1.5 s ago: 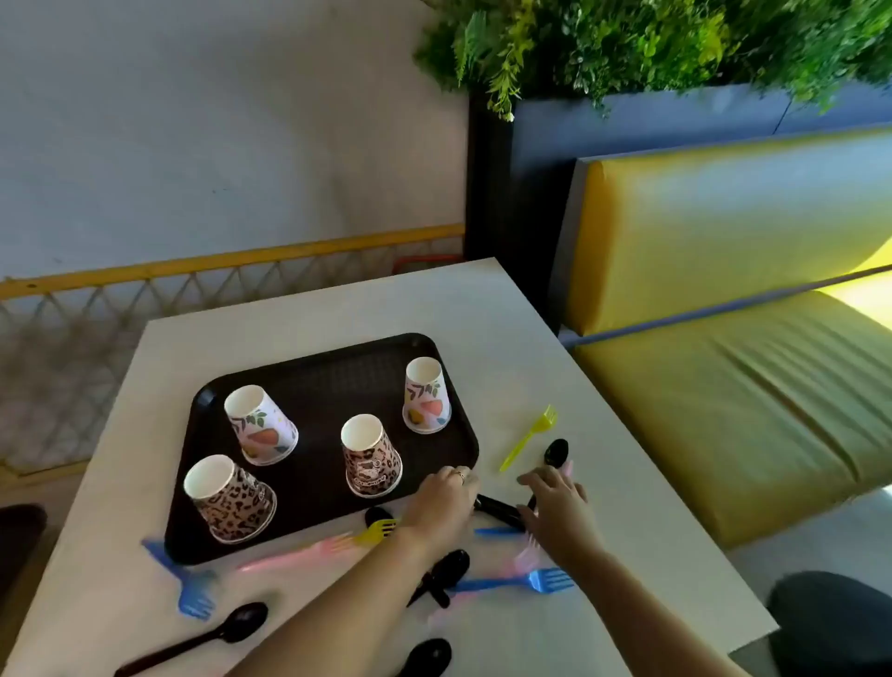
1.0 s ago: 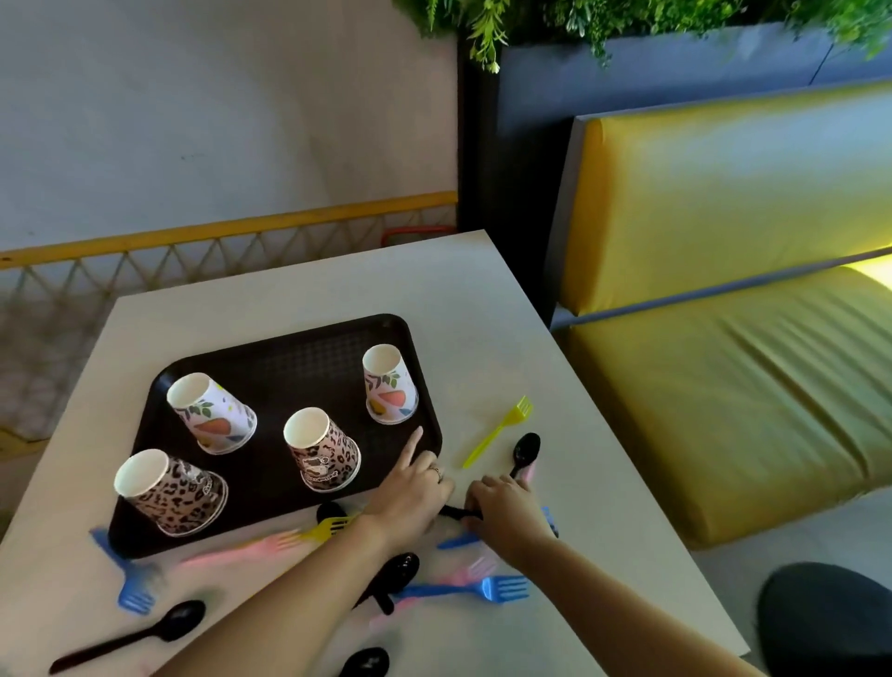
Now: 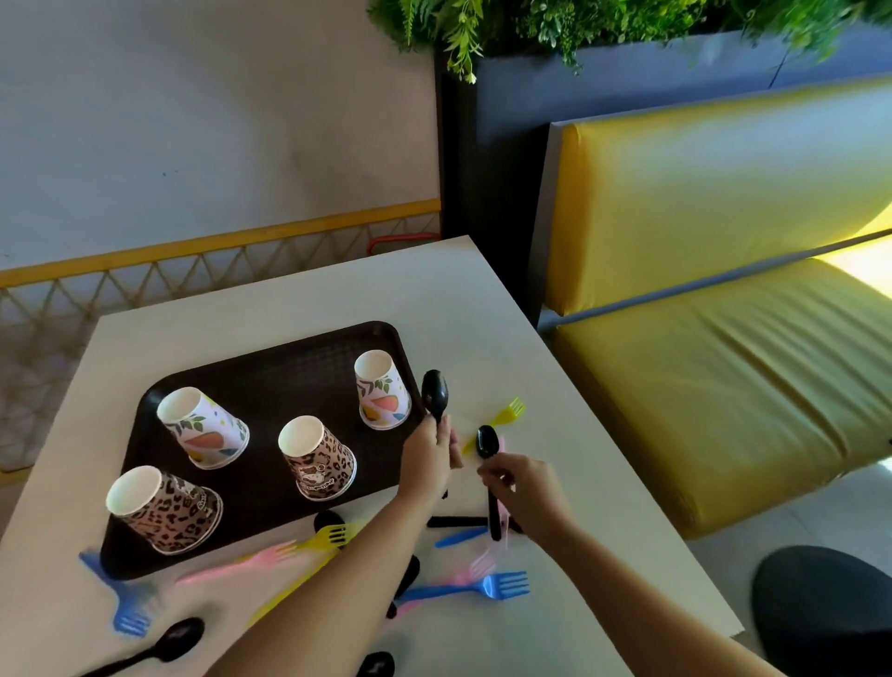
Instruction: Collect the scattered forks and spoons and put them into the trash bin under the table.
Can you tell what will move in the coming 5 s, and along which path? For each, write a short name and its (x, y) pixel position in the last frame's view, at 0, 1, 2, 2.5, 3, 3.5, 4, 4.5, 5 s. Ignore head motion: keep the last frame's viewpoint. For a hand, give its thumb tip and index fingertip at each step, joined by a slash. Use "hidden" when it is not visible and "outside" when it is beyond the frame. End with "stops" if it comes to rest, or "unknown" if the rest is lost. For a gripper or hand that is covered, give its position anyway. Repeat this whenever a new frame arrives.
black plastic spoon: (436, 412) (468, 423) (442, 414) (432, 406) (426, 415) (419, 435) (389, 439) (365, 428) (369, 432)
pink plastic fork: (503, 505) (486, 501) (480, 384) (479, 396) (428, 441) (395, 466) (360, 462) (325, 467) (335, 502)
yellow plastic fork: (498, 423) (498, 423) (486, 481) (476, 421) (438, 445) (417, 487) (394, 469) stops
black plastic spoon: (471, 522) (471, 522) (471, 522) (471, 522) (471, 522) (477, 517) (496, 442) (412, 473) (346, 537)
blue plastic fork: (470, 535) (470, 535) (470, 535) (470, 535) (470, 535) (492, 526) (502, 444) (441, 445) hidden
left hand: (446, 415)/(455, 443) (469, 433)/(459, 447) (446, 427)/(450, 432) (462, 420)/(447, 444) (453, 437)/(453, 459) (434, 460)/(424, 484) (412, 472)/(399, 484) (425, 462)/(404, 480) (418, 477)/(418, 494)
right hand: (484, 475)/(478, 470) (495, 481)/(485, 475) (493, 437)/(514, 398) (478, 425)/(479, 432) (443, 480)/(439, 495) (497, 488)/(508, 492) (512, 466)/(527, 437) (442, 483)/(451, 462) (415, 540)/(403, 532)

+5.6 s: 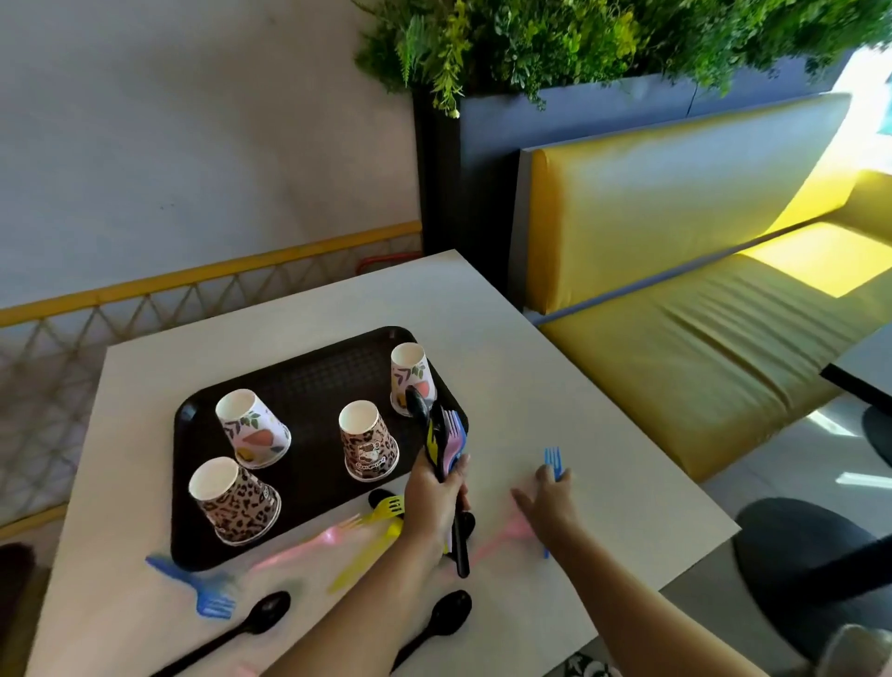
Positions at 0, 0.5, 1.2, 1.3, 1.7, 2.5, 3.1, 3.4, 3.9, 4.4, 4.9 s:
black plastic spoon: (420, 415) (402, 441) (361, 459) (350, 463) (311, 486) (239, 484) hidden hidden hidden hidden hidden
yellow plastic fork: (432, 449) (415, 469) hidden hidden hidden hidden hidden hidden hidden hidden hidden
blue plastic fork: (553, 472) (534, 461) (508, 513) (514, 502) (350, 515) (282, 508) (281, 507) (303, 504) (302, 516) (304, 533) (296, 553)
pink plastic fork: (499, 540) (499, 540) (531, 602) (530, 594) (383, 498) hidden hidden hidden hidden hidden hidden
black plastic spoon: (386, 503) (386, 503) (386, 503) (386, 503) (393, 507) (408, 515) (449, 478) (482, 493) (436, 502) (460, 530) (456, 555)
black plastic spoon: (464, 528) (464, 528) (464, 528) (464, 528) (464, 528) (464, 528) (464, 528) (464, 528) (450, 556) (475, 534) (472, 553)
black plastic spoon: (431, 630) (431, 630) (431, 630) (431, 630) (431, 630) (431, 630) (431, 630) (431, 630) (431, 630) (431, 630) (482, 557)
left hand: (464, 453)/(455, 451) (447, 476)/(447, 493) (407, 498)/(406, 513) (400, 502)/(396, 519) (384, 512)/(375, 538) (315, 513)/(308, 537) (301, 514)/(300, 535) (328, 515)/(318, 516) (328, 535)/(317, 538) (328, 552)/(310, 580) (321, 566)/(295, 600)
right hand: (515, 493)/(536, 481) (543, 487)/(540, 484) (533, 535)/(539, 495) (530, 530)/(541, 487) (369, 531)/(363, 536) (417, 528)/(423, 499) (456, 491)/(445, 468) (489, 508)/(488, 492) (432, 533)/(451, 529) (446, 557)/(465, 576) (462, 605)/(469, 593)

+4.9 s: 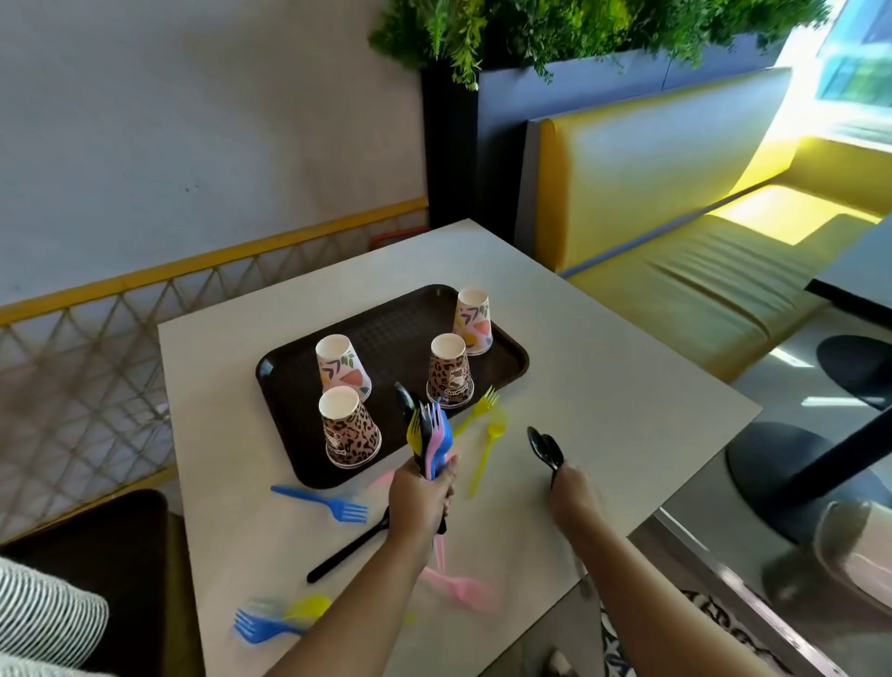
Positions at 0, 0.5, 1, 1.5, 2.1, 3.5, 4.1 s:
blue plastic fork: (443, 440) (410, 437) (376, 443) (356, 447) (367, 449) (347, 464) (312, 513)
black plastic spoon: (546, 451) (530, 414) (508, 411) (525, 403) (496, 397) (505, 373) (441, 597)
black plastic spoon: (551, 456) (532, 424) hidden hidden hidden hidden hidden
black plastic spoon: (555, 463) (533, 429) hidden hidden hidden hidden hidden
yellow plastic spoon: (486, 451) (486, 451) (486, 451) hidden hidden (487, 367) hidden
left hand: (456, 455)/(447, 477) (418, 444)/(414, 478) (386, 452)/(385, 474) (368, 454)/(366, 475) (378, 461)/(376, 479) (354, 476)/(352, 498) (324, 521)/(328, 553)
right hand: (562, 486)/(561, 480) (518, 435)/(535, 429) (478, 439)/(500, 448) (518, 429)/(514, 436) (454, 409)/(471, 432) (480, 391)/(477, 394) (449, 555)/(425, 576)

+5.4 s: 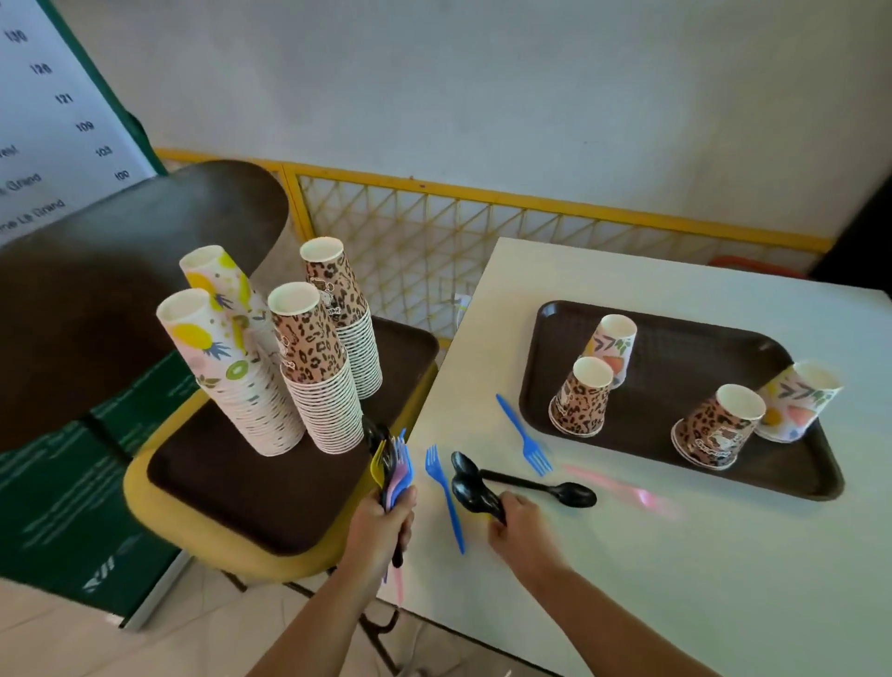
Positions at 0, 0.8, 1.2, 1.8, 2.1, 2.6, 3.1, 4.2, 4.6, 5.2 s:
black plastic spoon: (481, 497) (594, 509) (512, 478) (559, 502) (613, 508) (669, 500) (667, 487) outside outside outside
yellow plastic fork: hidden (587, 488) (573, 483) (554, 477) (619, 482) (691, 487) (664, 474) outside outside outside
blue plastic fork: (447, 496) (447, 496) (447, 462) (442, 455) hidden hidden hidden hidden hidden hidden
black plastic spoon: (541, 487) (541, 487) (544, 490) (592, 501) hidden hidden hidden hidden hidden hidden
blue plastic fork: (523, 433) (523, 433) (523, 433) (523, 433) (523, 433) (539, 445) (533, 462) outside outside outside
pink plastic fork: (623, 490) (623, 490) (623, 490) (623, 490) (623, 490) (630, 498) hidden outside outside hidden
left hand: (412, 492)/(409, 515) (463, 478)/(440, 453) (457, 478)/(428, 439) (438, 460)/(431, 450) (477, 438)/(489, 432) (537, 454)/(553, 436) (520, 452)/(524, 451) outside outside outside
right hand: (495, 515)/(497, 511) (559, 516)/(562, 503) (516, 489)/(507, 484) (553, 529)/(570, 502) (578, 514)/(590, 502) (629, 476)/(666, 526) (653, 510)/(671, 514) outside outside outside

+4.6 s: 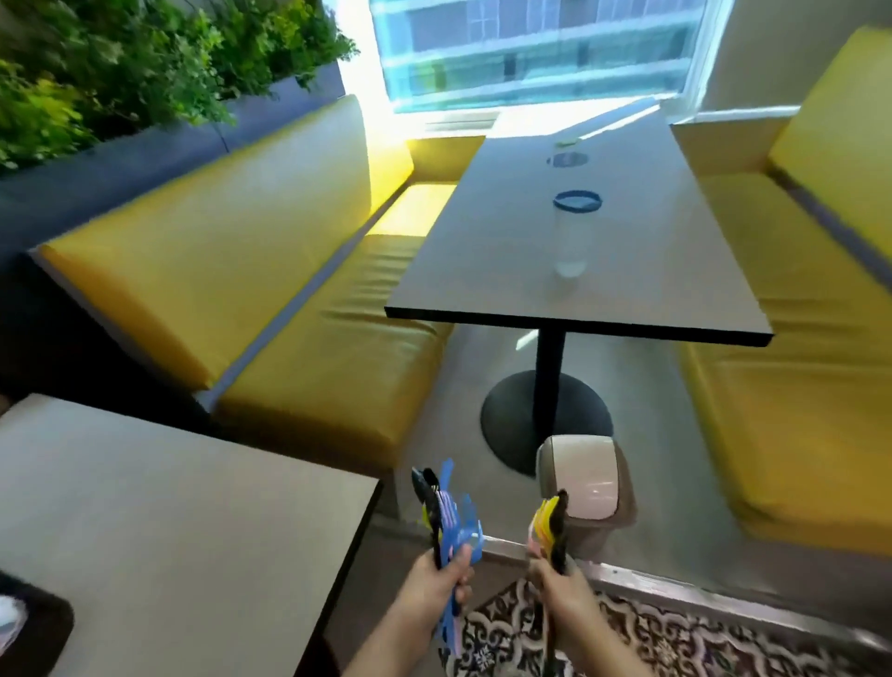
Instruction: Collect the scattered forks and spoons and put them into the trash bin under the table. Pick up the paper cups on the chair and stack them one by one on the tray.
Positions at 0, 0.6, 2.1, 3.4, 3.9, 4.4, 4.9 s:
black plastic spoon: (557, 530) (612, 507) hidden hidden hidden hidden hidden
yellow plastic fork: (545, 525) (603, 502) hidden hidden hidden hidden hidden
blue plastic fork: (460, 537) (588, 485) hidden hidden hidden hidden hidden
white swing lid of trash bin: (584, 476) (584, 476) (581, 456) hidden hidden hidden hidden
left hand: (468, 552)/(470, 560) (583, 504)/(587, 509) (576, 487)/(587, 495) unknown
right hand: (525, 564)/(518, 552) (607, 509)/(603, 492) (585, 493)/(583, 489) unknown

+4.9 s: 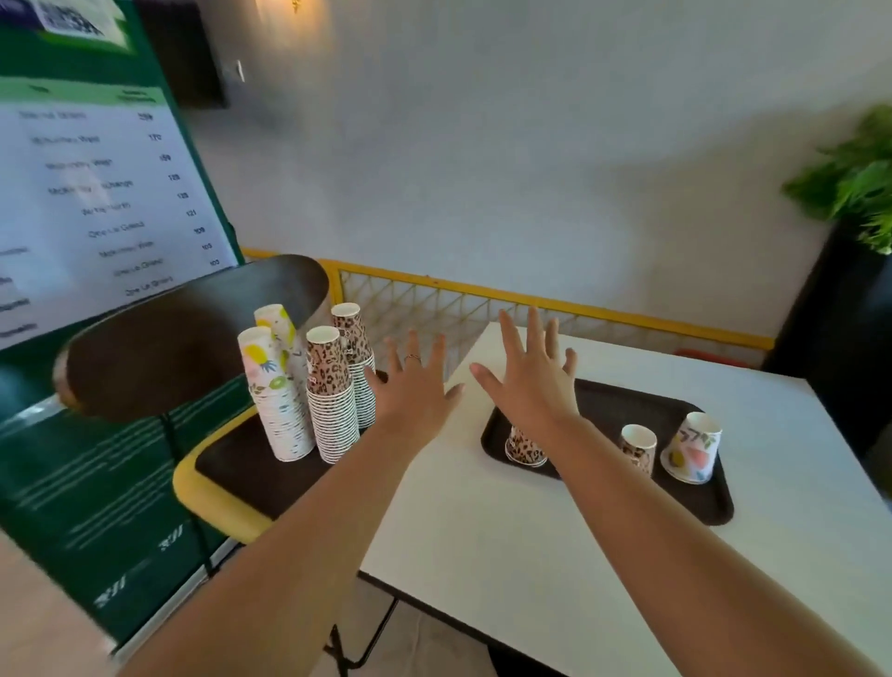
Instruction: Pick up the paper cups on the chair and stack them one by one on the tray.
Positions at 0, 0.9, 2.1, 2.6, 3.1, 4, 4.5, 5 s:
stack of fruit-print paper cups: (276, 395) (276, 395) (240, 383) (280, 370) (498, 421) (667, 430) (703, 422) (698, 422)
left hand: (465, 378)/(439, 325) (281, 357)/(228, 316) unknown
right hand: (478, 359)/(508, 306) (259, 323)/(264, 282) (226, 377)/(236, 338) (256, 356)/(300, 303) (462, 375)/(500, 332) (666, 383)/(693, 361) (709, 379)/(723, 357) (711, 376)/(718, 356)

